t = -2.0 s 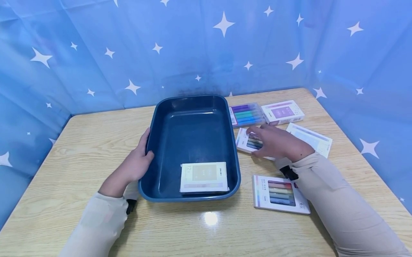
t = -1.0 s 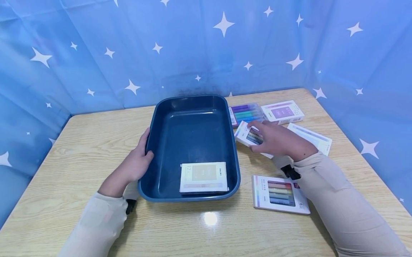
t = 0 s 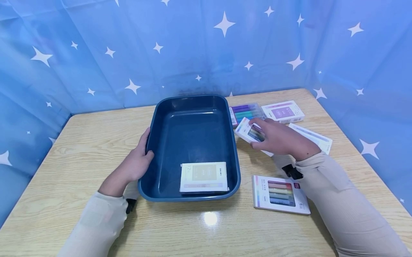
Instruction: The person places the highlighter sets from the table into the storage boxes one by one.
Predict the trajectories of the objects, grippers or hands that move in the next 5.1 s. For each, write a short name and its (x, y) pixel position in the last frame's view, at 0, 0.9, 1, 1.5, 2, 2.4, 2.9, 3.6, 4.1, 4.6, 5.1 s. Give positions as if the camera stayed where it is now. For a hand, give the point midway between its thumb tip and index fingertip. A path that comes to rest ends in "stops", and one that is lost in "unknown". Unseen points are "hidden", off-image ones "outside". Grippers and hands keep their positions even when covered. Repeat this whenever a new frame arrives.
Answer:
white highlighter box with window: (256, 136) (250, 132) (249, 132) (246, 132) (242, 133) (240, 134) (237, 134) (233, 137) (230, 140) (227, 140) (225, 142)
right hand: (255, 134) (251, 132) (250, 132) (246, 133) (241, 135) (240, 137) (237, 137) (233, 141) (230, 144) (227, 145) (224, 147)

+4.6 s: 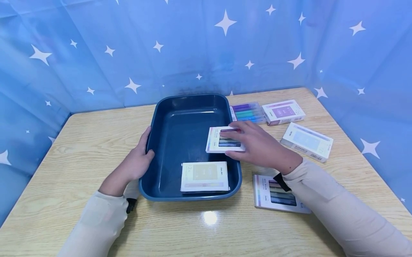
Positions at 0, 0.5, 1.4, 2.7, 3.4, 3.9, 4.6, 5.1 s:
white highlighter box with window: (229, 140) (226, 141) (221, 143) (218, 145) (217, 146) (217, 146) (215, 147) (211, 149)
right hand: (228, 145) (225, 146) (219, 147) (217, 151) (216, 152) (216, 152) (215, 151) (212, 154)

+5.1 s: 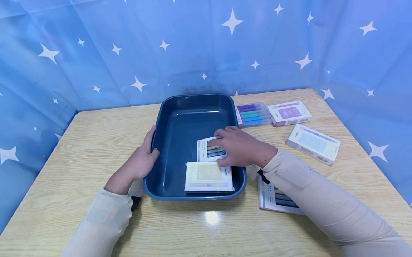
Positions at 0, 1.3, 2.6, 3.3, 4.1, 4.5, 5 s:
right hand: (217, 154) (216, 153) (217, 153) (234, 164) (254, 168) (262, 176) (264, 186)

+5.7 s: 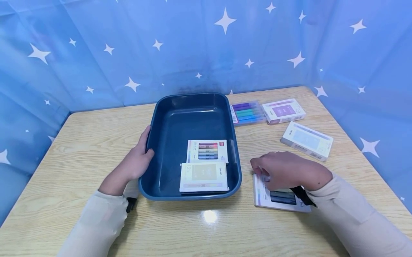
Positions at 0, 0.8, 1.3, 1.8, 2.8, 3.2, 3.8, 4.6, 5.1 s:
white highlighter box with window: (281, 192) (279, 190) (275, 184) (273, 179) (268, 166) (267, 164) (265, 159) stops
right hand: (268, 181) (267, 175) (264, 170) (263, 166) (257, 171) (258, 168) (258, 163) stops

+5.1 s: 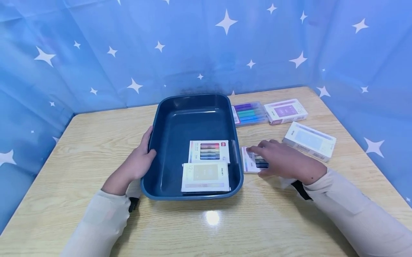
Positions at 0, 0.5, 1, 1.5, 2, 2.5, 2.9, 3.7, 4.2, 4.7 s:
white highlighter box with window: (266, 159) (266, 159) (265, 156) (264, 149) (265, 142) (265, 138) (261, 137) (251, 141) (243, 137) (236, 134)
right hand: (258, 163) (258, 163) (258, 159) (257, 151) (259, 143) (258, 139) (254, 140) (243, 143) (236, 140) (230, 138)

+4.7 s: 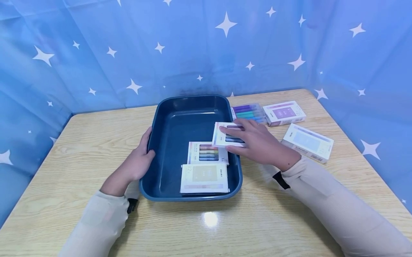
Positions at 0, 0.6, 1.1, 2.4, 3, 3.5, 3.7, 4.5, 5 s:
white highlighter box with window: (236, 136) (228, 132) (224, 129) (212, 125) (212, 129) (211, 131) (211, 130) (210, 131) (205, 132)
right hand: (229, 139) (222, 136) (219, 133) (206, 130) (207, 134) stops

